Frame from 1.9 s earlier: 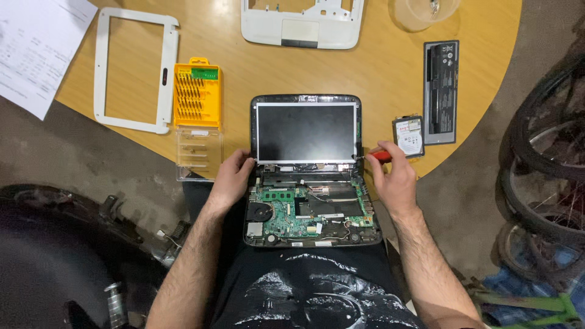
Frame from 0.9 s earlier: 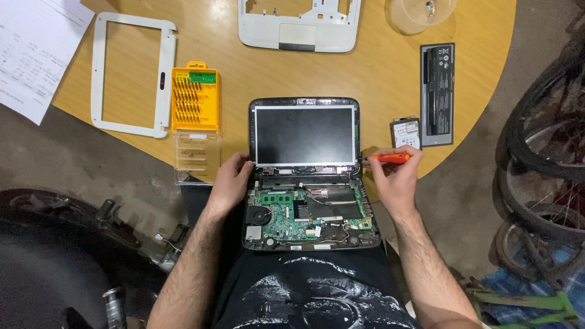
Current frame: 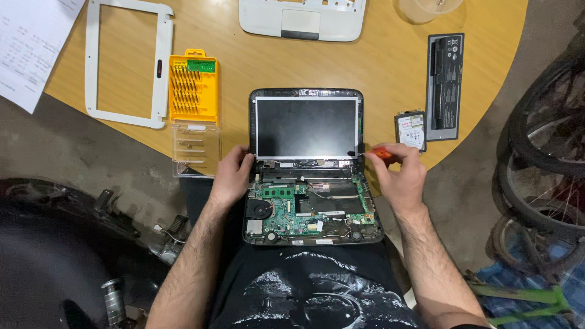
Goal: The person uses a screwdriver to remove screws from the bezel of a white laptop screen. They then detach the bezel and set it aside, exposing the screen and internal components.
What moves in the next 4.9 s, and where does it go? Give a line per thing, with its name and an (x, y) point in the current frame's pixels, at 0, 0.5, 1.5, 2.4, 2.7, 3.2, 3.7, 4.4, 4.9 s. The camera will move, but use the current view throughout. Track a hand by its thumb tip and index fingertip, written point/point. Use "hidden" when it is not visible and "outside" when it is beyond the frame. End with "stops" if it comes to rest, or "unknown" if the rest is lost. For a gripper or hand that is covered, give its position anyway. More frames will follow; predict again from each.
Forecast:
orange-red screwdriver: (378, 153) (380, 149) (385, 153) (382, 151) (383, 152) (392, 152) (389, 152) (379, 155) (381, 158)
left hand: (251, 156)/(255, 149) (252, 155)/(254, 149) (295, 155)/(296, 135) (374, 164)/(372, 156) (372, 161)/(371, 155) (354, 152)/(370, 147) (357, 155)/(363, 151) (355, 155)/(361, 154) (365, 162)/(361, 156)
right hand: (369, 154)/(389, 145) (378, 151)/(378, 141) (386, 151)/(392, 141) (386, 155)/(386, 142) (385, 155)/(388, 139) (384, 153)/(389, 140) (383, 153)/(388, 140) (373, 159)/(383, 143) (386, 157)/(385, 148)

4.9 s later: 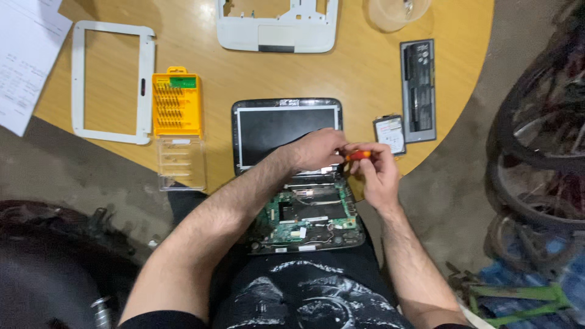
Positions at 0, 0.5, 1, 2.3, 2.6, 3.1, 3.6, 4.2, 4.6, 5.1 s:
orange-red screwdriver: (356, 156) (370, 152) (374, 154) (359, 156) (358, 152) (375, 153) (374, 151) (379, 148) (378, 146) (382, 144)
left hand: (344, 162)/(341, 157) (332, 159)/(343, 150) (333, 160)/(342, 152) (345, 161)/(345, 157) (346, 162)/(346, 157) (337, 151)/(348, 148) (349, 160)/(346, 153) (247, 156)/(246, 152) (171, 153)/(174, 145) (213, 150)/(213, 141)
right hand: (361, 155)/(359, 146) (360, 154)/(370, 144) (361, 154)/(376, 145) (352, 156)/(351, 142) (362, 154)/(361, 141) (384, 146)/(381, 143) (370, 147)/(383, 142) (373, 143)/(376, 139) (373, 141)/(376, 139) (379, 136)/(379, 136)

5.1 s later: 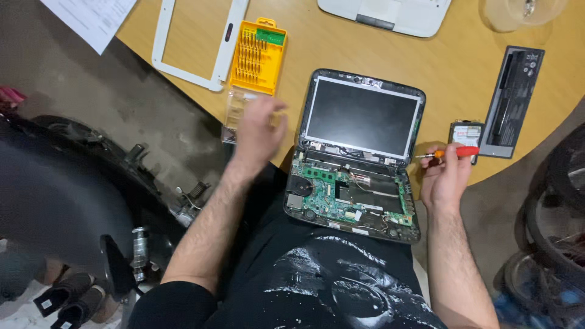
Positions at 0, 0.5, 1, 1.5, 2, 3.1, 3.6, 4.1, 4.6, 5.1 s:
orange-red screwdriver: (453, 153) (357, 86) (348, 59) (345, 70) (324, 78) (324, 73) (325, 67) (327, 69) (354, 66) (359, 68)
left hand: (282, 116)/(286, 106) (308, 122)/(303, 92) (316, 90)/(316, 79) (315, 99)/(315, 86) (315, 98)/(315, 87) (325, 87)/(322, 77) (326, 86)/(323, 73) (326, 84)/(320, 75) (324, 92)/(316, 77) (321, 90)/(317, 88)
right hand: (454, 145)/(453, 144) (344, 95)/(349, 84) (336, 63)/(347, 52) (332, 75)/(344, 62) (319, 82)/(328, 64) (316, 74)/(315, 61) (320, 70)/(320, 53) (324, 70)/(323, 57) (352, 59)/(354, 55) (357, 59)/(361, 55)

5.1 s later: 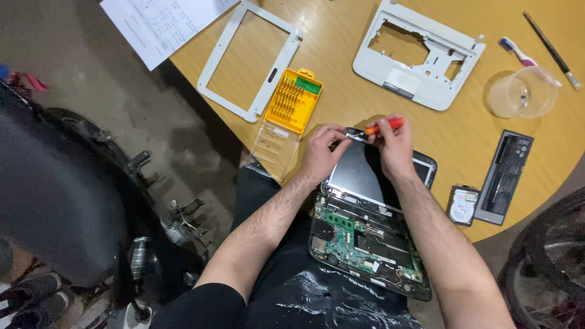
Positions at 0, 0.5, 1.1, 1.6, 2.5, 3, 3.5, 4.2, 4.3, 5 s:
orange-red screwdriver: (382, 127) (400, 165) (403, 170) (355, 168) (341, 179) (335, 182) (335, 178) (341, 177) (340, 174) (345, 167)
left hand: (348, 141)/(345, 139) (286, 149)/(285, 147) (280, 134)/(277, 131) (323, 181)/(318, 156) (331, 187)/(329, 163) (331, 187)/(327, 160) (333, 185)/(337, 171) (338, 183)/(342, 173) (341, 182)/(341, 171) (331, 177)/(335, 161)
right hand: (381, 120)/(385, 117) (399, 159)/(404, 155) (405, 162)/(410, 156) (343, 174)/(356, 158) (333, 182)/(334, 173) (327, 186)/(329, 175) (334, 178)/(333, 170) (336, 177)/(333, 171) (332, 178)/(334, 168) (334, 174)/(336, 159)

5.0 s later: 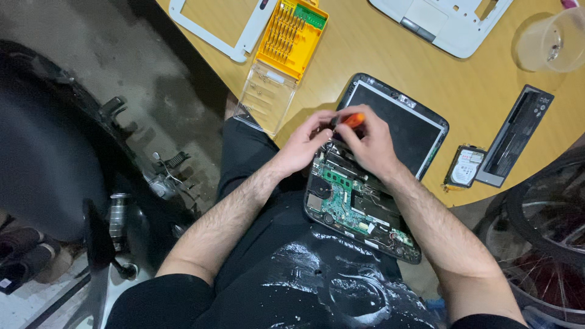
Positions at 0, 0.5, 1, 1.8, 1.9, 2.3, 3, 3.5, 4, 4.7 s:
orange-red screwdriver: (350, 122) (364, 110) (367, 107) (488, 111) (493, 121) (478, 136) (475, 138) (467, 130) (471, 129) (474, 128)
left hand: (332, 133)/(337, 114) (334, 140)/(333, 126) (322, 128)/(323, 125) (344, 122)/(342, 106) (364, 132)/(373, 109) (421, 146)/(439, 120) (431, 143)/(442, 124) (430, 144)/(442, 124) (429, 143)/(441, 122) (443, 141)/(450, 131)
right hand: (337, 129)/(341, 111) (362, 106)/(365, 97) (362, 105)/(366, 95) (503, 104)/(502, 98) (500, 114)/(512, 111) (476, 129)/(491, 129) (469, 132)/(484, 132) (459, 127)/(481, 127) (460, 129)/(477, 126) (476, 128)/(481, 117)

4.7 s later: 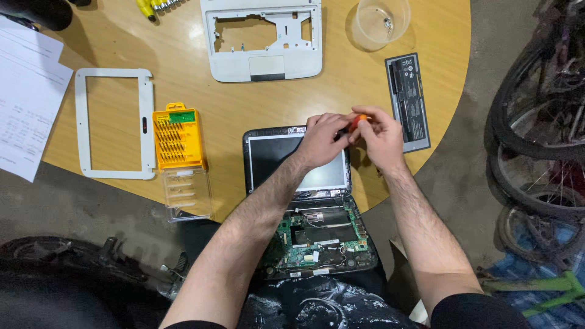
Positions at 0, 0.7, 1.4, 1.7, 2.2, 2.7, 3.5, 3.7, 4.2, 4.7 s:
orange-red screwdriver: (357, 122) (359, 124) (361, 124) (358, 124) (377, 120) (378, 124) (359, 146) (358, 151) (372, 159) (356, 174)
left hand: (350, 140)/(351, 129) (353, 135)/(351, 126) (355, 137)/(351, 128) (351, 143)/(350, 127) (341, 143)/(346, 127) (350, 135)/(347, 131) (252, 174)/(251, 171) (189, 179)/(188, 179) (220, 179)/(219, 178) (266, 183)/(254, 162)
right hand: (359, 120)/(355, 111) (356, 124)/(361, 115) (350, 126)/(356, 116) (350, 128)/(358, 118) (372, 121)/(383, 110) (376, 121)/(385, 111) (356, 144)/(360, 139) (357, 147)/(360, 143) (362, 166)/(363, 158) (345, 182)/(349, 159)

